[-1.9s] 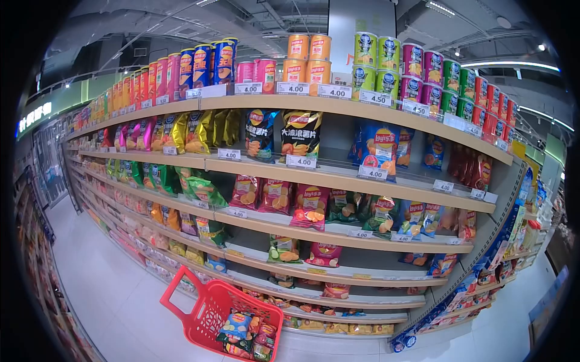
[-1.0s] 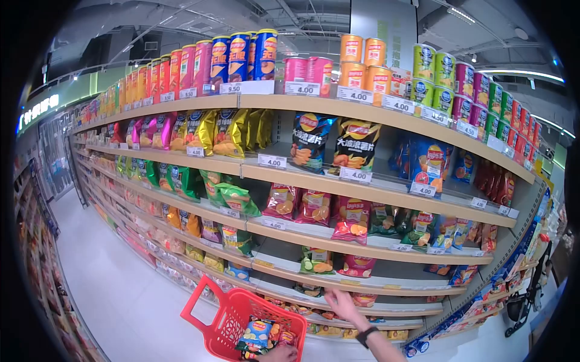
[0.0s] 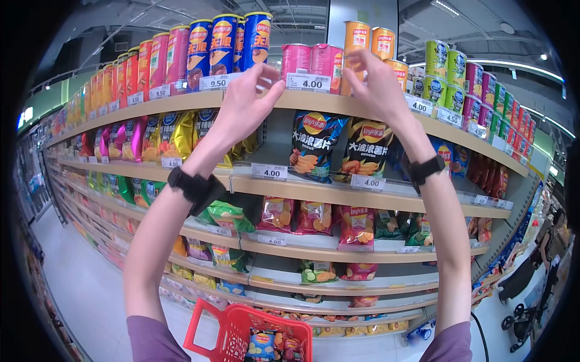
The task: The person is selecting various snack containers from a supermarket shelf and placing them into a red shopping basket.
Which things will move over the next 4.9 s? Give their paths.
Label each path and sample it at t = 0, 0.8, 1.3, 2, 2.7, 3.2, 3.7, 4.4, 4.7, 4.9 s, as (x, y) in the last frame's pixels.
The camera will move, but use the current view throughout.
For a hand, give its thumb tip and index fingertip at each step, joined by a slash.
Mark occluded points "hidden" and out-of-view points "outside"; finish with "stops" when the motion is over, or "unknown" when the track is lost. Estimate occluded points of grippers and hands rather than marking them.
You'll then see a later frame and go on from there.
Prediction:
pink Lay's chip can: (296, 63) (297, 62) (298, 63) (296, 61) (294, 24) (294, 198) (285, 294) (273, 317) (267, 316) (269, 314)
left hand: (282, 84)/(275, 78) (299, 59)/(266, 45) (312, 67)/(268, 47) (308, 69)/(285, 60) (315, 44)/(280, 18) (303, 236)/(276, 184) (284, 303)/(276, 285) (251, 323)/(267, 308) (243, 306)/(263, 299) (247, 306)/(261, 300)
right hand: (347, 71)/(352, 58) (315, 40)/(325, 31) (312, 48)/(323, 45) (312, 51)/(325, 45) (287, 25)/(298, 19) (310, 184)/(288, 179) (290, 290)/(295, 275) (279, 332)/(288, 306) (267, 329)/(282, 304) (266, 327)/(285, 302)

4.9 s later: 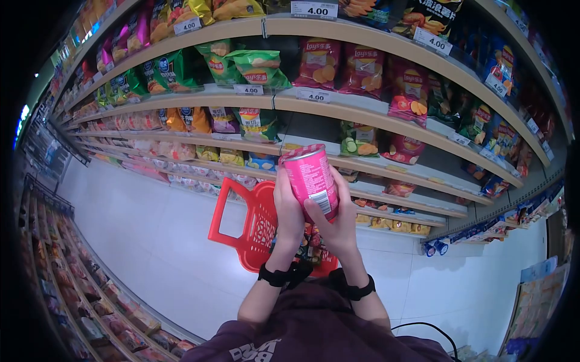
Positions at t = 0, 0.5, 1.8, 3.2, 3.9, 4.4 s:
pink Lay's chip can: (311, 182) (304, 174) (313, 167) (303, 179) (308, 184) (307, 183)
left hand: (283, 171)/(301, 164) (301, 173)/(305, 164) (303, 174)/(298, 150) (288, 177)/(290, 166) (289, 174)/(311, 174) (288, 171)/(311, 170)
right hand: (308, 199)/(333, 164) (318, 198)/(328, 170) (315, 189)/(336, 154) (313, 210)/(325, 174) (322, 195)/(330, 177) (320, 179)/(325, 167)

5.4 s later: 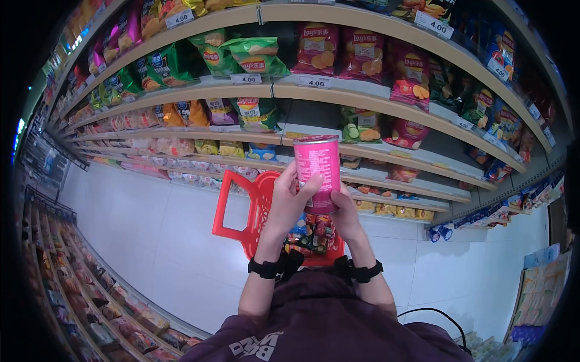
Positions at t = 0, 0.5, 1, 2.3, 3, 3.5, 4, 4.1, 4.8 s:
pink Lay's chip can: (318, 174) (323, 175) (318, 166) (335, 172) (316, 175) (309, 183) (321, 193) (320, 193) (314, 224)
left hand: (322, 178)/(313, 157) (325, 177)/(318, 160) (326, 184)/(308, 151) (318, 180)/(316, 156) (321, 182)/(312, 160) (303, 174)/(309, 172) (311, 193)/(308, 177) (310, 192)/(310, 178) (313, 219)/(303, 208)
right hand: (326, 190)/(319, 168) (344, 179)/(323, 173) (322, 189)/(326, 162) (353, 182)/(331, 174) (313, 198)/(323, 163) (323, 185)/(326, 174) (337, 183)/(327, 181) (336, 184)/(327, 181) (309, 233)/(320, 211)

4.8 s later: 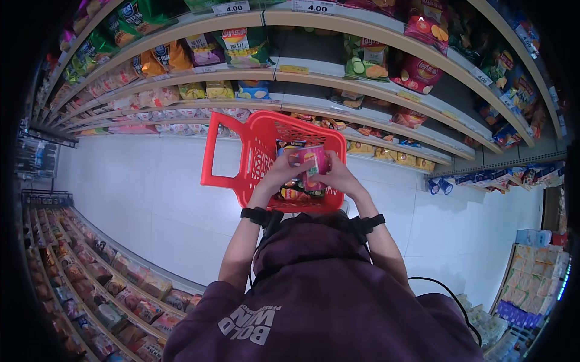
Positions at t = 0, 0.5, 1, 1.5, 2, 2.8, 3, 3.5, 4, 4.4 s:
pink Lay's chip can: (314, 167) (300, 178) (313, 187) (316, 184) (318, 190) (316, 189) (316, 188) (315, 187) hidden hidden
left hand: (313, 162)/(300, 149) (302, 185)/(294, 168) (309, 188)/(306, 182) (317, 189)/(311, 183) (315, 195)/(315, 187) (320, 187)/(319, 187) (319, 195)/(318, 196) (322, 190)/(320, 192) (323, 186)/(321, 191) (322, 188)/(318, 186)
right hand: (309, 178)/(321, 152) (304, 200)/(307, 169) (317, 204)/(319, 183) (321, 194)/(321, 180) (320, 190)/(318, 186) (315, 194)/(316, 190) stops

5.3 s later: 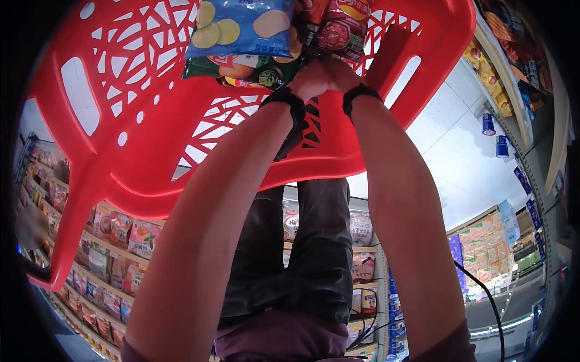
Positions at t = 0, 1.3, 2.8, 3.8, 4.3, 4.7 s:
left hand: (332, 82)/(324, 73) (259, 109)/(257, 106) (114, 202)/(116, 171) (147, 210)/(144, 175) unknown
right hand: (323, 76)/(322, 65) (314, 116)/(316, 100) (457, 288)/(471, 260) unknown

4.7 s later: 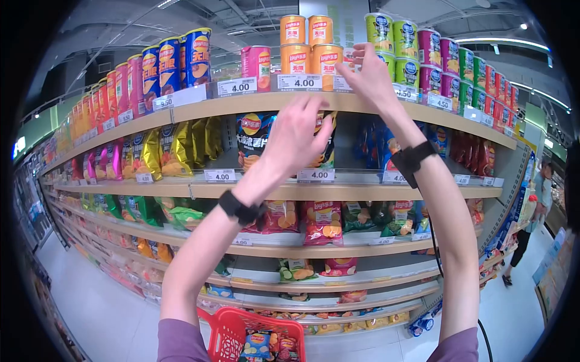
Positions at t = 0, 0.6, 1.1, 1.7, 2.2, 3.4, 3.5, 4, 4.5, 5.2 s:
orange Lay's chip can: (327, 65) (327, 65) (337, 57) (315, 57) (268, 197) (233, 313) (233, 316) (233, 309) (238, 307) (233, 304)
left hand: (327, 120)/(323, 107) (323, 112)/(313, 95) (327, 108)/(313, 93) (308, 92)/(294, 85) (273, 204)/(266, 192) (233, 335)/(226, 302) (233, 336)/(225, 303) (220, 306)/(228, 299) (227, 308)/(227, 295) (221, 309)/(227, 294)
right hand: (338, 64)/(358, 50) (317, 61)/(351, 49) (325, 52)/(358, 40) (307, 51)/(339, 34) (269, 190)/(279, 175) (231, 333)/(233, 297) (233, 335)/(233, 299) (226, 306)/(237, 286) stops

